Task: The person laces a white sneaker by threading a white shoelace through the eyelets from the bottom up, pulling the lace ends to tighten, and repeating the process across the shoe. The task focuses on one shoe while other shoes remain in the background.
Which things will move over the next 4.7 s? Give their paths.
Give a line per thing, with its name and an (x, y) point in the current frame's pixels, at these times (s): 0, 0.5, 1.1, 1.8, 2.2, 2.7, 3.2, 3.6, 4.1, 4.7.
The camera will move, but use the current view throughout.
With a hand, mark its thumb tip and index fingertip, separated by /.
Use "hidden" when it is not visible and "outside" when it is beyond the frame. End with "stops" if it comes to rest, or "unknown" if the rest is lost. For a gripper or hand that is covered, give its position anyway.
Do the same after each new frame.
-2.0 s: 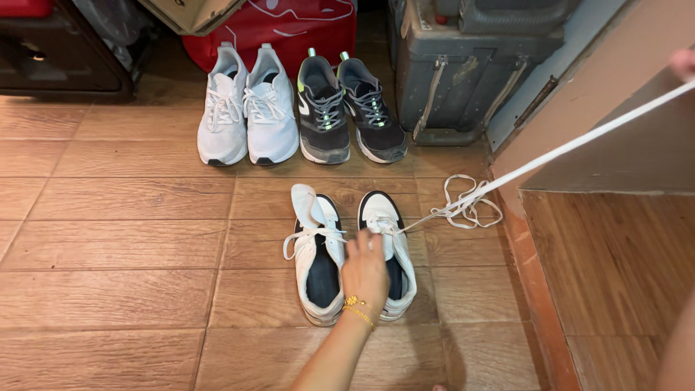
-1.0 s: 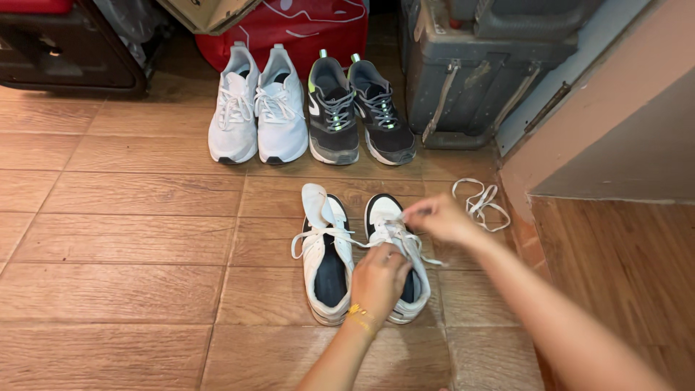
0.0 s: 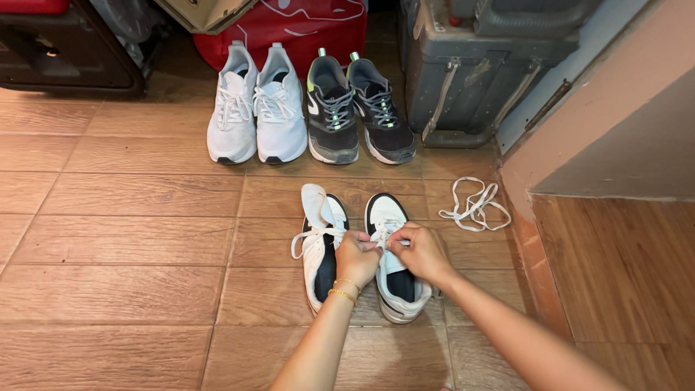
white shoelace threaded in sneaker: (386, 236) (385, 235) (386, 234) (361, 235) (281, 233) (379, 237) (379, 237) (396, 234) (392, 236) (397, 229)
left hand: (378, 246)/(367, 239) (378, 247)/(370, 236) (374, 242)/(377, 232) (318, 222)/(315, 214) (126, 211)/(113, 209) (256, 212)/(260, 212) (369, 250)/(373, 246) (375, 250)/(373, 233) (385, 258)/(374, 256) (387, 248)/(389, 238)
right hand: (389, 244)/(390, 243) (391, 246)/(389, 244) (390, 249)/(385, 252) (392, 243)/(399, 249) (391, 243)/(402, 251) (400, 263)/(404, 232) (415, 254)/(416, 238) (411, 254)/(415, 237) (413, 248)/(411, 240) (405, 244)/(406, 240)

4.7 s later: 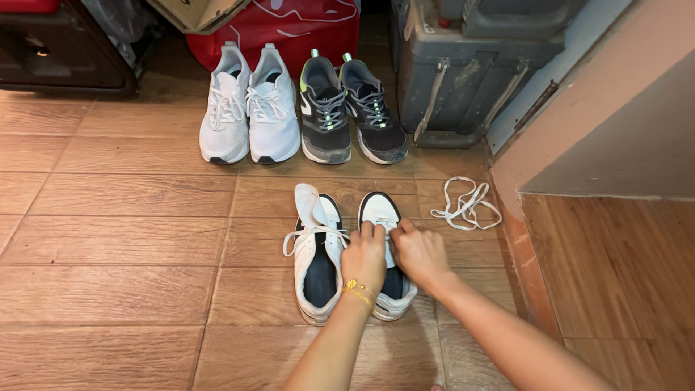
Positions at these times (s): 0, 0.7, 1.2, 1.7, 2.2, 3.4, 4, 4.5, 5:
white shoelace threaded in sneaker: (386, 227) (377, 230) (377, 229) (376, 210) (416, 152) (378, 233) (374, 231) (375, 232) (383, 233)
left hand: (376, 246)/(378, 236) (356, 245)/(358, 244) (353, 234)/(358, 226) (348, 191)/(343, 154) (387, 218)/(397, 208) (393, 222)/(388, 225) (387, 240)/(383, 242) (385, 241)/(381, 242) (386, 245)/(386, 238)
right hand: (394, 242)/(395, 238) (389, 243)/(399, 235) (393, 230)/(394, 216) (374, 179)/(371, 186) (497, 3)/(468, 29) (400, 239)/(397, 242) (402, 239)/(397, 242) (402, 240)/(397, 241) (409, 240)/(403, 241)

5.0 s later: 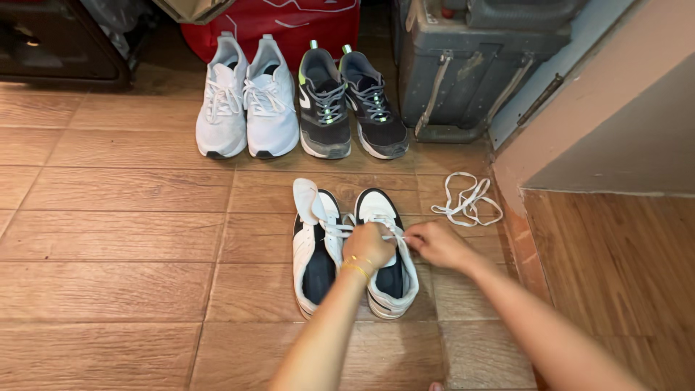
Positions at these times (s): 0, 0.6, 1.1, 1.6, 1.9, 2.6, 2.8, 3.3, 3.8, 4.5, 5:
white sneaker with black trim: (387, 253) (414, 240) (393, 245) (390, 246) (390, 245) (388, 245) (390, 249) stops
white shoelace threaded in sneaker: (387, 230) (418, 220) (452, 200) (488, 192) (433, 233) (395, 226) (391, 225) (388, 228) (383, 226) (379, 231) (380, 235)
left hand: (389, 243)/(389, 235) (405, 243)/(380, 197) (380, 257)/(354, 221) (380, 258)/(372, 230) (375, 230)/(378, 225) (388, 240)/(381, 226) (393, 256)/(383, 237) (377, 244)/(370, 240) (375, 244)/(368, 239) (373, 244)/(369, 236) (343, 249)/(345, 242)
right hand: (412, 238)/(407, 238) (470, 189)/(462, 201) (600, 125)/(594, 137) outside/(675, 122) (494, 179)/(487, 176) (408, 223)/(407, 237) (403, 228)/(414, 241) (403, 236)/(414, 240) (393, 233)/(388, 227) (384, 240)/(384, 239) (407, 231)/(394, 219)

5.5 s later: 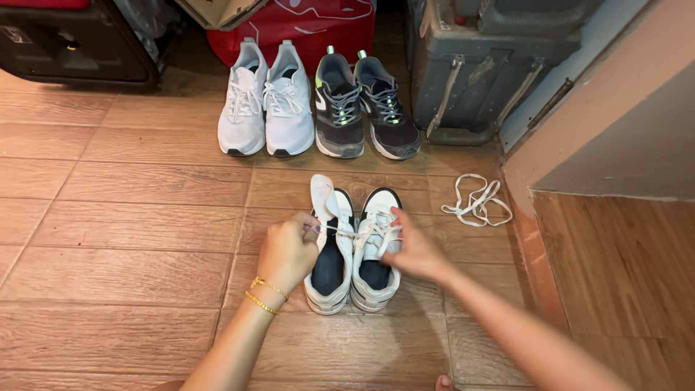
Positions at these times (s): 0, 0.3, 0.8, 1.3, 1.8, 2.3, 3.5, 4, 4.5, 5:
white sneaker with black trim: (377, 249) (383, 245) (389, 246) (390, 245) (394, 247) (395, 248) (397, 240) stops
white shoelace threaded in sneaker: (364, 232) (335, 228) (360, 240) (382, 227) (393, 226) (390, 231) (396, 223) (393, 223) (371, 207) (375, 197)
left hand: (311, 230)/(314, 227) (251, 217)/(250, 216) (274, 234)/(260, 220) (372, 242)/(366, 243) (384, 245)/(380, 232) (389, 236)/(378, 233) (395, 227)/(384, 242) (383, 219)/(379, 227) (331, 161)/(341, 161) (307, 115)/(326, 110)
right hand: (384, 253)/(396, 206) (400, 252)/(421, 207) (402, 247)/(414, 216) (398, 235)/(403, 227) (402, 237)/(410, 231) (402, 249)/(400, 227) (415, 237)/(415, 234) stops

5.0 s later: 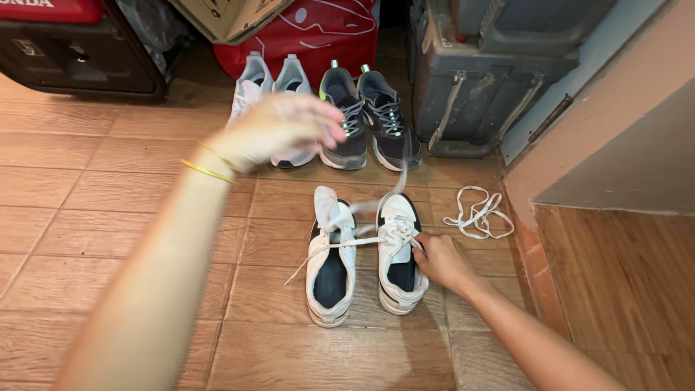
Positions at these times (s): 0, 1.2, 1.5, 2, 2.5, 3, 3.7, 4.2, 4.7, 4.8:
white shoelace threaded in sneaker: (382, 209) (399, 212) (419, 186) (413, 189) (393, 204) (399, 232) (404, 243) (403, 231) stops
left hand: (319, 129)/(336, 124) (378, 227)/(391, 209) (398, 231)/(404, 225) (425, 144)/(440, 137) (421, 146)/(432, 140) (412, 247)/(411, 244) (413, 248)/(414, 243) (420, 245)/(417, 244) (413, 248)/(414, 244) (414, 247)/(413, 246)
right hand: (415, 249)/(415, 242) (410, 154)/(404, 151) (440, 113)/(438, 127) (444, 171)/(435, 159) (414, 253)/(422, 246) (426, 250)/(422, 248) stops

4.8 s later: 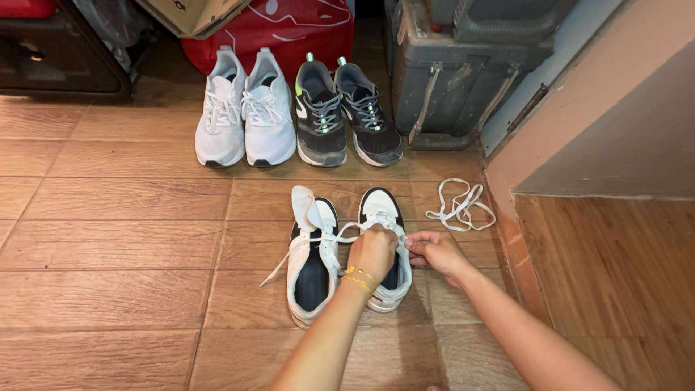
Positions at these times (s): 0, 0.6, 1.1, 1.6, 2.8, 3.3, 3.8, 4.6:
left hand: (395, 243)/(394, 241) (393, 240)/(392, 237) (397, 238)/(395, 238) (397, 239)/(391, 228) (394, 243)/(385, 236) (394, 241)/(385, 230) (398, 245)/(397, 231) (391, 246)/(391, 230)

